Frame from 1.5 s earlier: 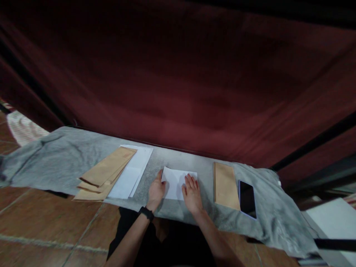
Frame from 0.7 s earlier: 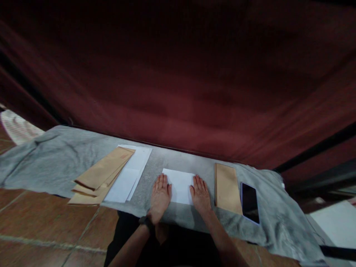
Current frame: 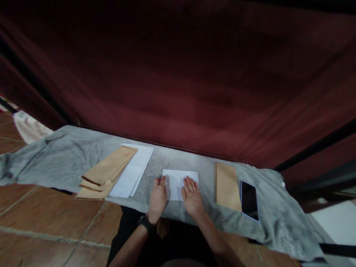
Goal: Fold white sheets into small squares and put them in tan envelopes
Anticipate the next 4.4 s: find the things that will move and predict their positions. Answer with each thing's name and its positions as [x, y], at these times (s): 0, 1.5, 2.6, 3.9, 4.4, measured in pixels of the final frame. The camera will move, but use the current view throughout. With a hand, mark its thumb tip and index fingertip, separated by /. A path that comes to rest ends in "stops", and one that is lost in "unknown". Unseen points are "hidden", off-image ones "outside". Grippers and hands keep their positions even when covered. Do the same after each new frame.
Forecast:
left hand: [161, 187]/[165, 177] [180, 187]/[183, 177] [179, 183]/[181, 173] [171, 182]/[169, 172] [177, 196]/[180, 185]
right hand: [183, 190]/[184, 180] [185, 190]/[186, 180] [185, 177]/[185, 171] [190, 188]/[194, 177] [180, 195]/[181, 183]

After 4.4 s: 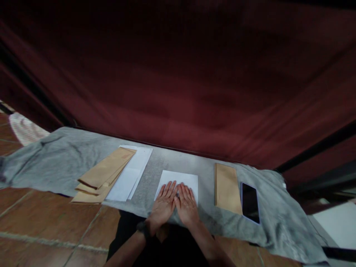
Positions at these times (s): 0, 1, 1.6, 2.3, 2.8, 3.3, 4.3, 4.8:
folded white paper sheet: [177, 186] [179, 187] [183, 179] [184, 184] [184, 177] [182, 188] stops
left hand: [176, 199]/[179, 187] [165, 186]/[163, 180] [175, 183]/[179, 180] [175, 186]/[174, 186] [176, 189]/[175, 181] [166, 187]/[163, 171] [184, 199]/[182, 184] [181, 194]/[182, 183]
right hand: [179, 197]/[181, 185] [184, 204]/[189, 189] [183, 188]/[181, 178] [178, 200]/[178, 184] [191, 181]/[187, 177] [200, 198]/[204, 188] [187, 176]/[185, 172] [184, 180]/[181, 175]

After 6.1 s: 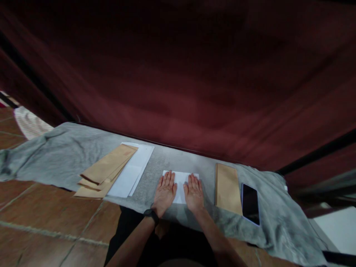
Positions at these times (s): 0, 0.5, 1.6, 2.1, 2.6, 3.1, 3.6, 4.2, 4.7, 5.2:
folded white paper sheet: [180, 187] [180, 187] [181, 187] [180, 186] [180, 174] [180, 185] [180, 187] stops
left hand: [174, 186]/[174, 175] [175, 185]/[173, 174] [175, 195]/[175, 182] [184, 204]/[183, 188] [174, 181]/[179, 176] [170, 189]/[168, 182] [180, 197]/[180, 185] [181, 190]/[184, 178] [180, 192]/[183, 180] [180, 198]/[183, 185]
right hand: [185, 186]/[188, 176] [186, 187]/[190, 177] [191, 201]/[194, 189] [199, 188]/[196, 188] [202, 179]/[201, 173] [198, 190]/[197, 182] [199, 191]/[199, 183] [184, 188]/[184, 178] [185, 188]/[185, 178] [179, 187]/[178, 178]

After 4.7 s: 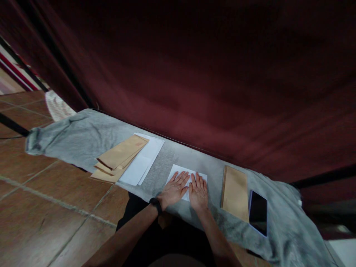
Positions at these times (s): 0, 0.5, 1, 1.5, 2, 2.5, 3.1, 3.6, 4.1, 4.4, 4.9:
left hand: [187, 189]/[190, 177] [186, 194]/[190, 183] [187, 193]/[191, 182] [185, 186]/[186, 174] [177, 178]/[175, 167] [191, 185]/[192, 173] [184, 180]/[185, 170] [182, 179]/[185, 169] [183, 178]/[182, 168] [186, 181]/[188, 171] [182, 179]/[184, 168]
right hand: [191, 185]/[192, 175] [186, 183]/[185, 174] [188, 187]/[190, 176] [191, 193]/[195, 182] [194, 198]/[200, 186] [196, 197]/[200, 186] [195, 186]/[196, 176] [188, 184]/[190, 174] [191, 184]/[196, 175] stops

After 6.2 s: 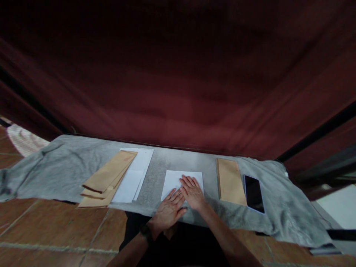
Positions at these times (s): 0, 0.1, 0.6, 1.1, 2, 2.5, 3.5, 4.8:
left hand: [186, 211]/[188, 197] [186, 212]/[189, 197] [185, 214]/[189, 198] [187, 217]/[190, 198] [189, 205]/[188, 190] [184, 182]/[182, 171] [178, 181]/[176, 171] [187, 188]/[185, 176]
right hand: [182, 188]/[179, 180] [183, 186]/[180, 177] [186, 190]/[183, 181] [190, 205]/[189, 190] [189, 207]/[192, 192] [189, 206]/[192, 190] [187, 185]/[192, 175] [195, 188]/[202, 177]

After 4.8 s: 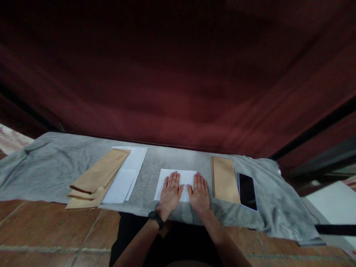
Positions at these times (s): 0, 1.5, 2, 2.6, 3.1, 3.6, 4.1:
left hand: [181, 187]/[180, 175] [165, 186]/[161, 176] [183, 211]/[185, 194] [183, 225]/[188, 203] [184, 229]/[187, 205] [183, 227]/[187, 205] [181, 227]/[184, 204]
right hand: [190, 186]/[196, 175] [188, 191]/[194, 179] [188, 191]/[192, 179] [183, 182]/[181, 173] [185, 205]/[185, 191] [187, 215]/[191, 196] [188, 216]/[192, 197]

